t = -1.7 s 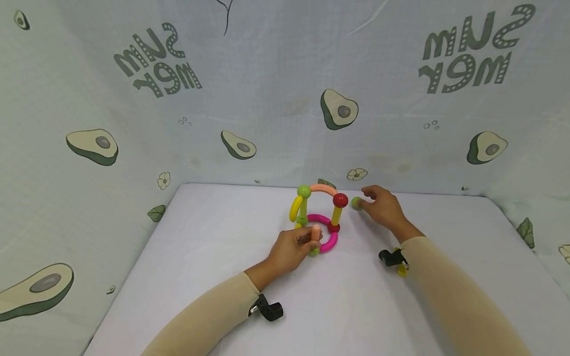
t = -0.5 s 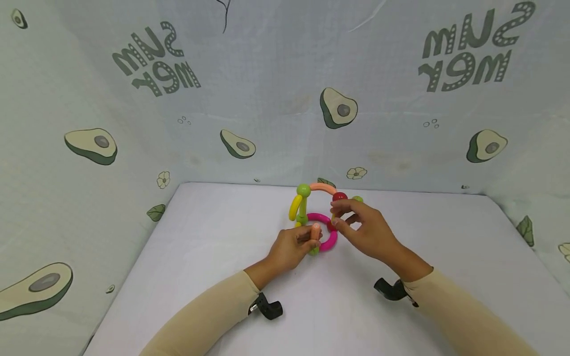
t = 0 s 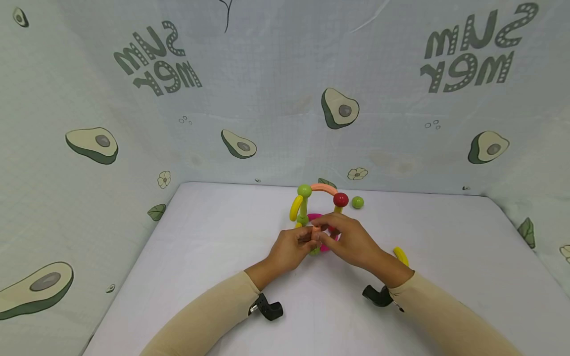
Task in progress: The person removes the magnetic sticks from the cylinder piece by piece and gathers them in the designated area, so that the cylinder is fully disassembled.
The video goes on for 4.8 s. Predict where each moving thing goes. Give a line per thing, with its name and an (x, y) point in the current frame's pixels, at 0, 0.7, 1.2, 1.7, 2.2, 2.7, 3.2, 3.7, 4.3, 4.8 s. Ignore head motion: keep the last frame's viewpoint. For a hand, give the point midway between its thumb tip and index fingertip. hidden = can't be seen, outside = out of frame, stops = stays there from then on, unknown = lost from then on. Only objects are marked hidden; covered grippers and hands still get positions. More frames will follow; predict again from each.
straight peach magnetic stick: (316, 235) (316, 235) (316, 236) (316, 236) (316, 237) (317, 236) (317, 234) (324, 227) (336, 226) (347, 230)
left hand: (330, 240) (332, 240) (323, 238) (326, 249) stops
right hand: (325, 233) (326, 233) (326, 232) (327, 233) (326, 233) (327, 233) (331, 226) (337, 218) (354, 225) (374, 235)

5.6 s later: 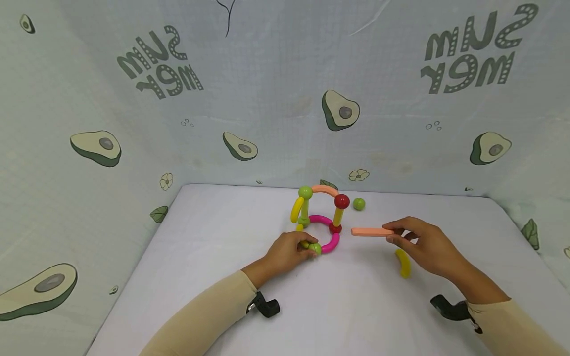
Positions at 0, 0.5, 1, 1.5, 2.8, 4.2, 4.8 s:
straight peach magnetic stick: (372, 232) (388, 234) (406, 237) (422, 243) (435, 264) stops
right hand: (398, 237) (415, 239) (432, 243) (447, 249) (462, 266) (456, 260) (393, 246)

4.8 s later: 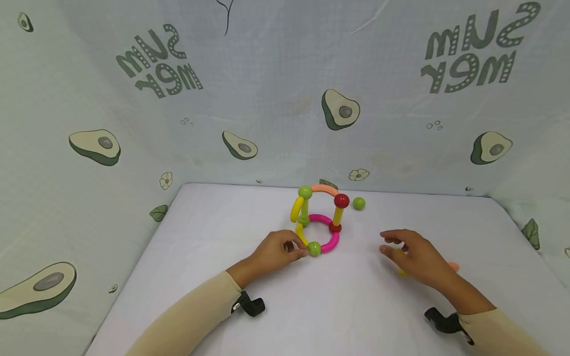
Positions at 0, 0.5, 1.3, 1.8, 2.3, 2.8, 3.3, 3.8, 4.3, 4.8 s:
curved yellow magnetic stick: (296, 209) (296, 209) (296, 209) (300, 218) (304, 223) (308, 228) (314, 233) stops
curved peach magnetic stick: (325, 188) (325, 188) (325, 188) (321, 190) (317, 191) (313, 193) stops
left hand: (316, 254) (304, 233) (311, 232) (311, 238) (310, 242) (308, 248) (309, 249) (311, 221) (321, 220) (321, 219)
right hand: (393, 245) (357, 243) (347, 242) (345, 237) (342, 233) (339, 230) (340, 227) (333, 233) (326, 235) (321, 240)

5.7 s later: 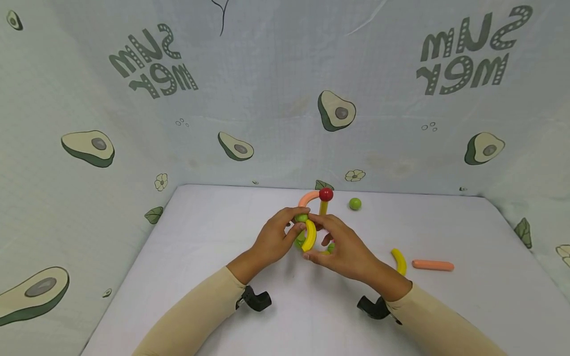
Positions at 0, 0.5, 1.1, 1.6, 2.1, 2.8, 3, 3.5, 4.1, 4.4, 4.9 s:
curved yellow magnetic stick: (312, 235) (316, 237) (340, 241) (359, 245) (369, 244) (381, 252) (384, 254) (390, 258) (394, 262) stops
left hand: (318, 220) (320, 221) (319, 221) (318, 222) (317, 222) (313, 220) (312, 219) (308, 220) (307, 232) (307, 237) (307, 239)
right hand: (316, 240) (322, 240) (346, 244) (366, 247) (375, 248) (389, 256) (391, 257) (396, 263) (400, 268) (400, 267) (389, 254)

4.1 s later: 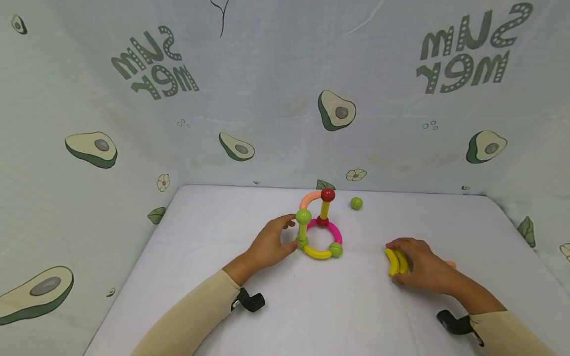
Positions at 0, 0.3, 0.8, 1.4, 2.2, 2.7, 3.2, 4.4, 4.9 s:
curved peach magnetic stick: (308, 198) (308, 198) (308, 198) (308, 198) (308, 198) (304, 200) (302, 205) (300, 209) (300, 209)
left hand: (308, 231) (308, 237) (308, 239) (309, 242) (308, 246) (309, 251) (310, 257) (305, 240) (309, 214)
right hand: (401, 267) (401, 266) (390, 253) (360, 262) (351, 266) (352, 259) (352, 253) (347, 224) (325, 206)

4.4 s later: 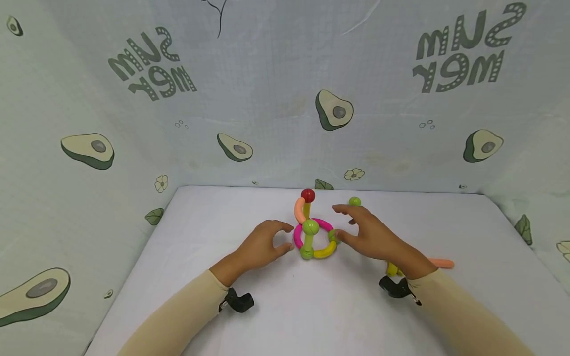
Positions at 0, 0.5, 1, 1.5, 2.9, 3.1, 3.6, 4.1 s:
left hand: (303, 240) (308, 213) (313, 217) (313, 220) (313, 223) (313, 224) (312, 224) (308, 226)
right hand: (346, 223) (323, 206) (314, 209) (315, 209) (313, 207) (312, 208) (311, 209) (308, 210)

